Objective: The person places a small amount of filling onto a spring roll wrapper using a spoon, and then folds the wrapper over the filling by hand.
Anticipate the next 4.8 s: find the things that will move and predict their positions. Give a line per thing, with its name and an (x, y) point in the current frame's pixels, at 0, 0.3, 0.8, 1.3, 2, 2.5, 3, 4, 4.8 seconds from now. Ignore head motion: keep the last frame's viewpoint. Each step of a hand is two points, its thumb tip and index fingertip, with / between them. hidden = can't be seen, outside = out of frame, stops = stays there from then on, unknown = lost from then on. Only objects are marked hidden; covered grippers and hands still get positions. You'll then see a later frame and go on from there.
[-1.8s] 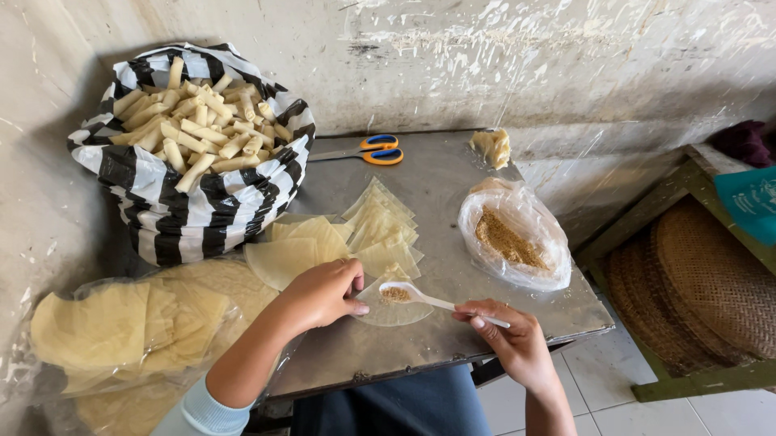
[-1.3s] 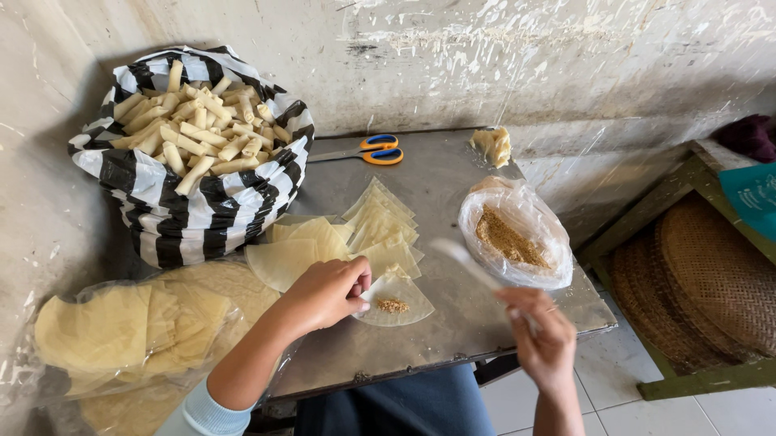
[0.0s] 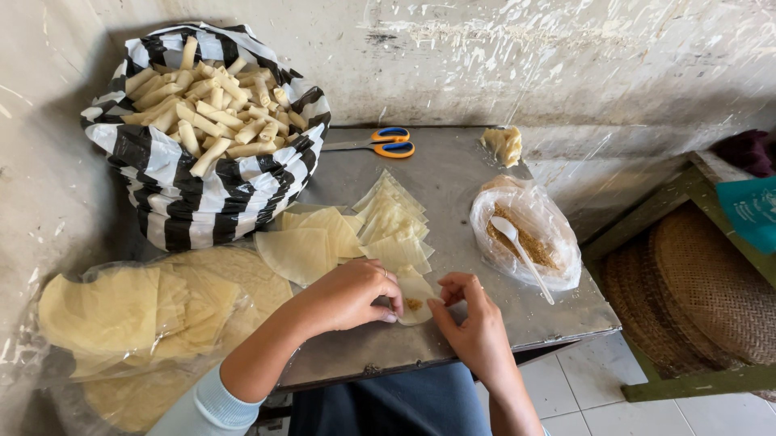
left hand: (392, 324)/(394, 315) (391, 330)/(394, 325) (391, 334)/(395, 326) (394, 324)/(392, 318) (393, 312)/(388, 296) (400, 320)/(387, 306) (397, 309)/(391, 299) (394, 313)/(386, 305) (396, 323)/(385, 312)
right hand: (431, 304)/(444, 283) (428, 302)/(439, 276) (428, 311)/(428, 294) (410, 332)/(411, 317) (414, 313)/(415, 306) (411, 311)/(416, 305) (409, 311)/(415, 300) (408, 308)/(414, 303) (404, 320)/(412, 310)

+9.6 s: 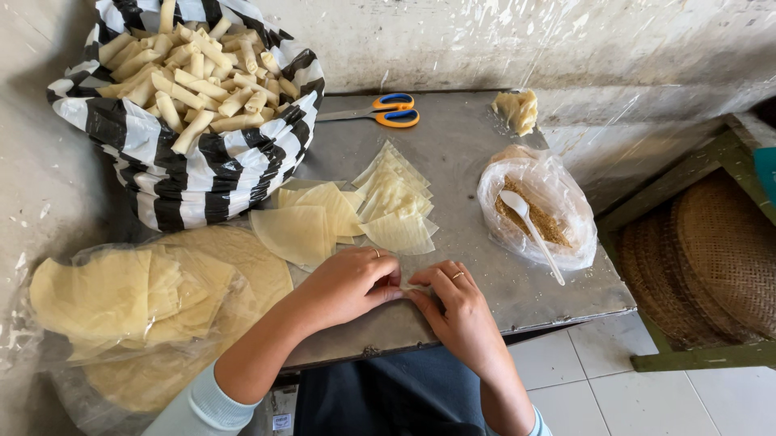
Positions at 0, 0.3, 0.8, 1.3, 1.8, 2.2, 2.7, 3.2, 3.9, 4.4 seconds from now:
thin spring roll wrapper: (407, 289) (408, 289) (407, 282) (405, 282) (408, 285) (402, 270) (381, 243) (380, 246) (378, 226) (364, 160)
left hand: (401, 294)/(388, 286) (398, 275)/(389, 269) (394, 285)/(397, 274) (388, 280)/(396, 270) (390, 281)/(397, 274) (390, 269)/(392, 261) (369, 244)/(371, 233) (369, 245)/(371, 234) (366, 233)/(372, 222) (343, 164)/(347, 163)
right hand: (414, 295)/(416, 283) (413, 301)/(414, 284) (421, 289)/(418, 273) (417, 291)/(417, 275) (410, 299)/(415, 279) (420, 292)/(418, 272) (428, 299)/(409, 288) (432, 316)/(399, 306) (425, 295)/(425, 276) (428, 300)/(428, 279)

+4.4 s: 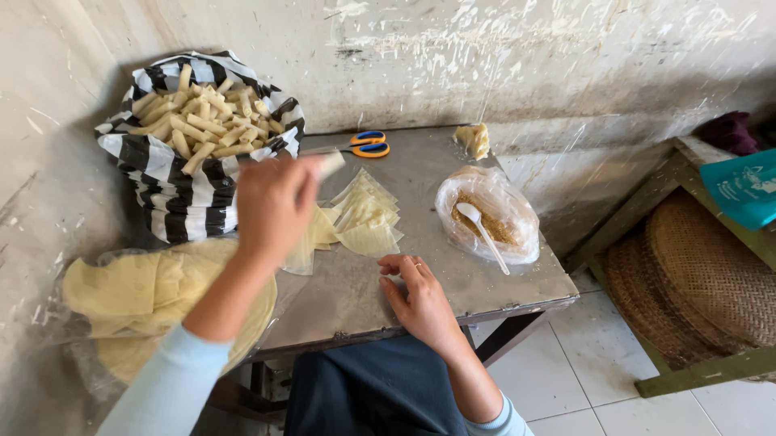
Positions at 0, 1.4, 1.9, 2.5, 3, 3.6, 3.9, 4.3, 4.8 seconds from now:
white plastic spoon: (484, 233) (484, 233) (485, 228) (488, 222) (509, 215) (505, 227) (498, 231) (493, 228) (493, 228)
thin spring roll wrapper: (369, 240) (422, 268) (423, 275) (403, 265) stops
left hand: (310, 169)/(314, 168) (383, 238)/(370, 232) (404, 299)/(401, 284) (387, 305)/(392, 283) (395, 294)/(377, 265) (391, 275)/(379, 265) (392, 275)/(382, 266) (385, 310)/(396, 284) (382, 310)/(391, 285)
right hand: (386, 281)/(385, 262) (449, 271)/(450, 262) (483, 272)/(487, 263) (505, 265)/(505, 242) (525, 222)/(525, 209) (523, 227)/(529, 222) (530, 232)/(527, 231) (447, 285)/(433, 269) (439, 289)/(417, 273)

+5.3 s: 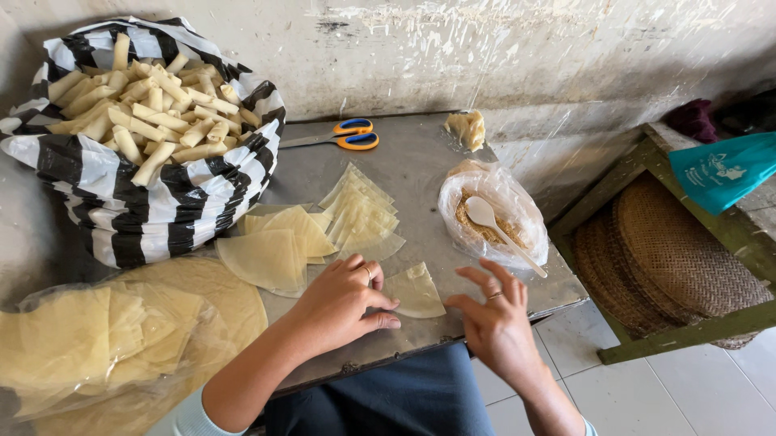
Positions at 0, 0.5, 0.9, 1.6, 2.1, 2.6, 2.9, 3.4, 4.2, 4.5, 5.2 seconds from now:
white plastic spoon: (506, 236) (506, 236) (514, 224) (523, 236) (528, 241) (518, 243) (524, 241) (499, 260) (446, 303) (436, 312) (429, 315)
thin spring roll wrapper: (415, 292) (414, 298) (416, 299) (413, 300) (417, 305) (418, 305) (410, 302) (411, 301) (406, 302) stops
left hand: (396, 329)/(391, 309) (400, 301)/(378, 284) (392, 302)/(372, 288) (391, 293)/(376, 275) (390, 304)/(385, 284) (392, 310)/(389, 292) (382, 298)/(382, 282) (385, 300)/(381, 278) (376, 298)/(379, 276) (376, 294)/(378, 274) (369, 291)/(373, 272)
right hand: (476, 311)/(456, 304) (517, 288)/(550, 256) (535, 236)/(534, 226) (568, 247)/(559, 240) (557, 258)/(550, 250) (553, 258)/(543, 247) (566, 256)/(554, 245) (555, 275)/(538, 264) (497, 318)/(484, 309) (494, 327)/(486, 324) (492, 335)/(473, 333)

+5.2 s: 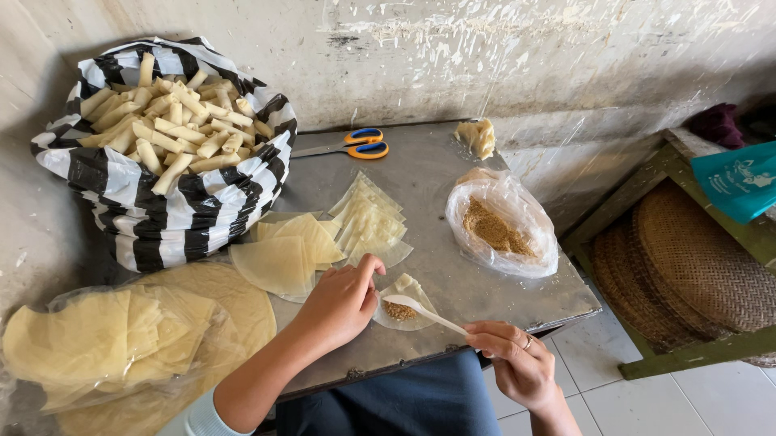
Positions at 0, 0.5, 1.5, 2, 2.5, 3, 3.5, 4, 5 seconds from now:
white plastic spoon: (433, 316) (498, 247) stops
thin spring roll wrapper: (404, 305) (405, 305) (397, 306) (386, 310) (383, 302) (378, 298) (380, 305) (378, 309) (383, 296)
left hand: (373, 292)/(377, 274) (375, 306)/(378, 287) (383, 344)/(371, 314) (381, 334)/(378, 328) (381, 321)/(372, 313) (377, 316)/(366, 310) (374, 311)/(359, 313) (378, 320)/(368, 319) (360, 315)/(341, 292)
right hand: (495, 337)/(475, 334) (536, 294)/(533, 286) (413, 306)/(422, 292) (398, 337)/(400, 315) (394, 311)/(395, 298) (391, 315)/(389, 304) (388, 310)/(393, 298) (389, 318)/(387, 309) (415, 301)/(377, 273)

